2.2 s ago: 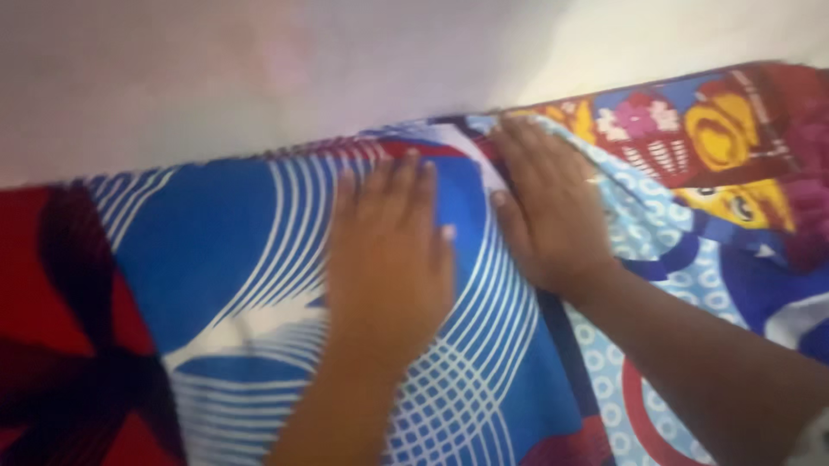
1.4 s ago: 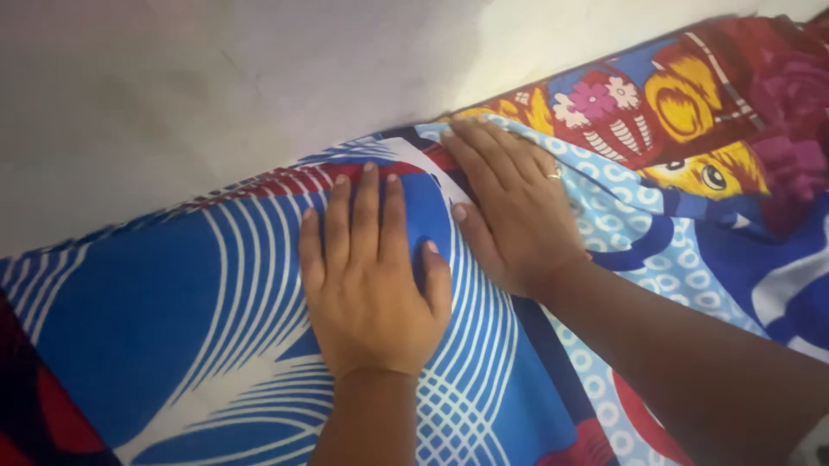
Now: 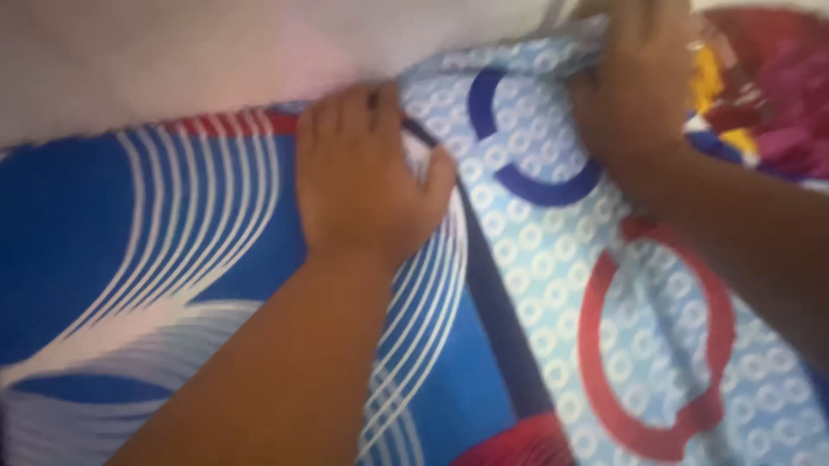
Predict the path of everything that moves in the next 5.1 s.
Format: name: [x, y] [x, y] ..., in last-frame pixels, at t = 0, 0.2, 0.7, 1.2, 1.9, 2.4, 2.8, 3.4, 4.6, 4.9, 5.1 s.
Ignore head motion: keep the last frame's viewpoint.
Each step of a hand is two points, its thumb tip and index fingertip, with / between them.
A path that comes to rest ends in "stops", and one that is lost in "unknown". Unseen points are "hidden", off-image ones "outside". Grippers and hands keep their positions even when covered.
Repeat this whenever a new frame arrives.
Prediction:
blue patterned bedsheet with rings: [492, 278] [492, 276] [489, 284] [480, 278] [479, 286] [477, 279] [474, 275] [474, 281] [464, 281] [465, 287] [462, 289]
left hand: [441, 148]/[389, 88] [440, 132]/[389, 98] [432, 114]/[394, 90] [425, 115]/[394, 88] [425, 112]/[397, 84] [423, 119]/[393, 94] [423, 115]/[394, 87] stops
right hand: [587, 75]/[589, 27] [552, 77]/[514, 52] [524, 49]/[507, 39] [473, 84]/[480, 75] [455, 109]/[432, 74] [446, 98]/[435, 76] [433, 83]/[439, 89] [430, 88]/[431, 83] [427, 78]/[425, 83] [434, 79]/[422, 64] [436, 80]/[426, 72]

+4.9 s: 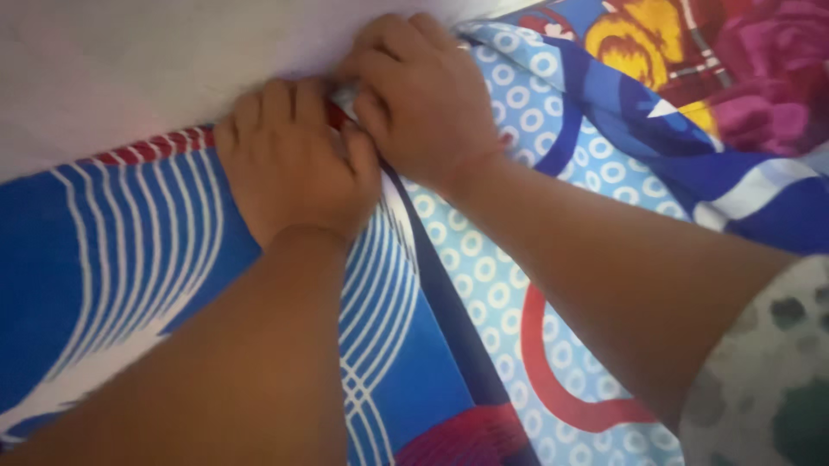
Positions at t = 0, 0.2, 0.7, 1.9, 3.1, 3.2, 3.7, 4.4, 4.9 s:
blue patterned bedsheet with rings: [427, 278] [425, 277] [435, 273] [482, 241] [511, 232] [510, 230] [489, 182] [476, 205] [479, 238]
left hand: [353, 125]/[324, 103] [355, 126]/[324, 104] [354, 129]/[323, 102] [351, 135]/[328, 98] [343, 140]/[313, 88] [345, 137]/[314, 85] [345, 139]/[314, 87] [343, 134]/[316, 89] [355, 128]/[329, 89]
right hand: [364, 92]/[349, 76] [368, 89]/[357, 79] [370, 72]/[371, 63] [577, 55]/[593, 29] [572, 60]/[586, 31] [571, 60]/[585, 31] [573, 68]/[580, 53] [572, 58]/[579, 40] [576, 44]/[589, 36]

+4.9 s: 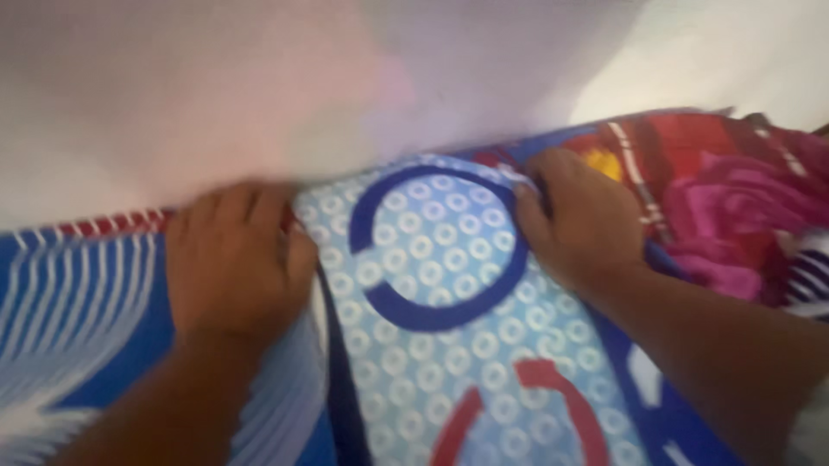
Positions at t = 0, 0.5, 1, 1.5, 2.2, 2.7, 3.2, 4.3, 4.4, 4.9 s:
blue patterned bedsheet with rings: [408, 356] [472, 346] [482, 349] [485, 347] [488, 344] [483, 341] [483, 349] [478, 341] [478, 344] [480, 337]
left hand: [303, 231]/[290, 193] [436, 209]/[428, 176] [433, 210]/[425, 175] [432, 214]/[424, 173] [436, 215]/[426, 174] [437, 214]/[428, 173] [476, 231]/[474, 204] [470, 226]/[466, 197] stops
right hand: [525, 186]/[540, 180] [554, 202]/[554, 172] [569, 201]/[566, 186] [568, 200]/[560, 176] [578, 206]/[566, 175] [577, 199]/[561, 159] [559, 163]/[569, 133] [576, 154]/[586, 141] [575, 155]/[586, 147] [574, 150]/[579, 138]

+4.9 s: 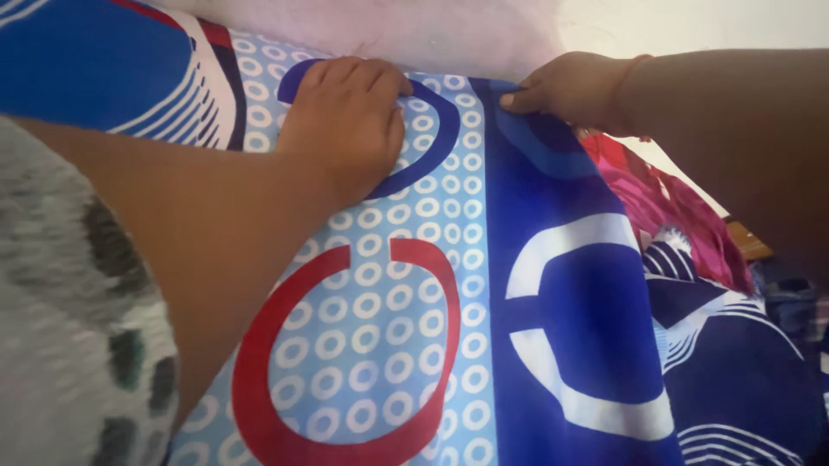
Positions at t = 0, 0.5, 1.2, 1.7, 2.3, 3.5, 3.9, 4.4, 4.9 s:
blue patterned bedsheet with rings: [376, 252] [373, 251] [461, 258] [458, 257] [453, 255] [433, 240] [441, 255] [465, 239] [450, 251]
left hand: [396, 113]/[401, 88] [419, 122]/[414, 82] [521, 160]/[486, 99] [537, 135]/[485, 102] [536, 127]/[500, 76] [514, 119]/[482, 109] [506, 136]/[504, 90] [532, 128]/[490, 106] [518, 137]/[483, 115]
right hand: [508, 104]/[517, 111] [520, 103]/[516, 107] [562, 121]/[569, 109] [572, 122]/[566, 115] [632, 116]/[634, 110] [543, 126]/[543, 117] [555, 132]/[549, 119] [567, 144]/[581, 110] [572, 156]/[593, 135]

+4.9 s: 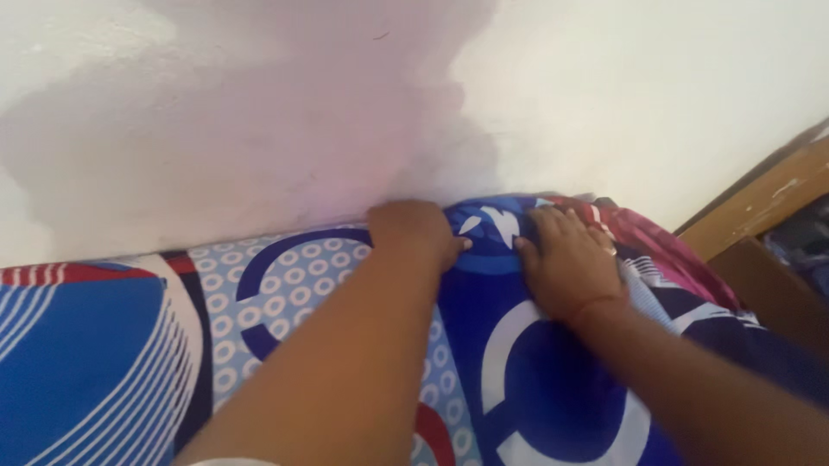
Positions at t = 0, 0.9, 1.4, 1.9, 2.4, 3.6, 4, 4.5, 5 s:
blue patterned bedsheet with rings: [440, 356] [408, 359] [418, 347] [482, 351] [495, 354] [378, 383] stops
left hand: [460, 243]/[425, 229] [570, 310]/[532, 243] [590, 294]/[534, 221] [569, 248]/[510, 204] [537, 245]/[505, 219] [407, 285]/[408, 238] [405, 303]/[397, 251] [297, 371]/[281, 305] [279, 377]/[260, 310]
right hand: [515, 241]/[530, 213] [602, 272]/[596, 265] [712, 188]/[707, 176] [580, 205]/[562, 200] [550, 203]/[538, 190] [417, 304]/[429, 243] [603, 267]/[630, 229] [553, 349]/[551, 296] [329, 394]/[331, 336]

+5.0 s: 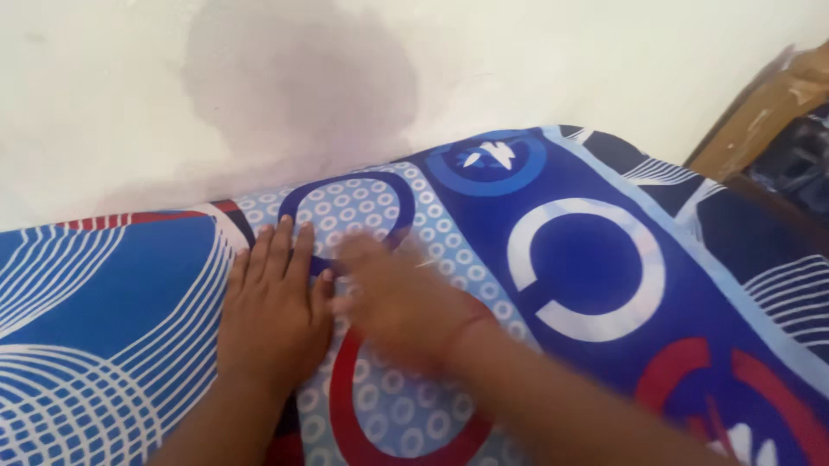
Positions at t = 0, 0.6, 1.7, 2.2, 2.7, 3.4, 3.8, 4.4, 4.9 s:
left hand: [324, 275]/[302, 223] [320, 274]/[298, 224] [316, 275]/[294, 226] [320, 275]/[297, 229] [435, 355]/[409, 288] [474, 387]/[447, 324] [472, 391]/[448, 329] [467, 391]/[447, 329] [474, 392]/[450, 327]
right hand: [368, 287]/[364, 245] [647, 215]/[660, 177] [524, 231]/[533, 221] [545, 243]/[539, 202] [448, 375]/[434, 318] [508, 438]/[490, 362] [798, 373]/[810, 310] [604, 399]/[604, 330] [632, 413]/[652, 344]

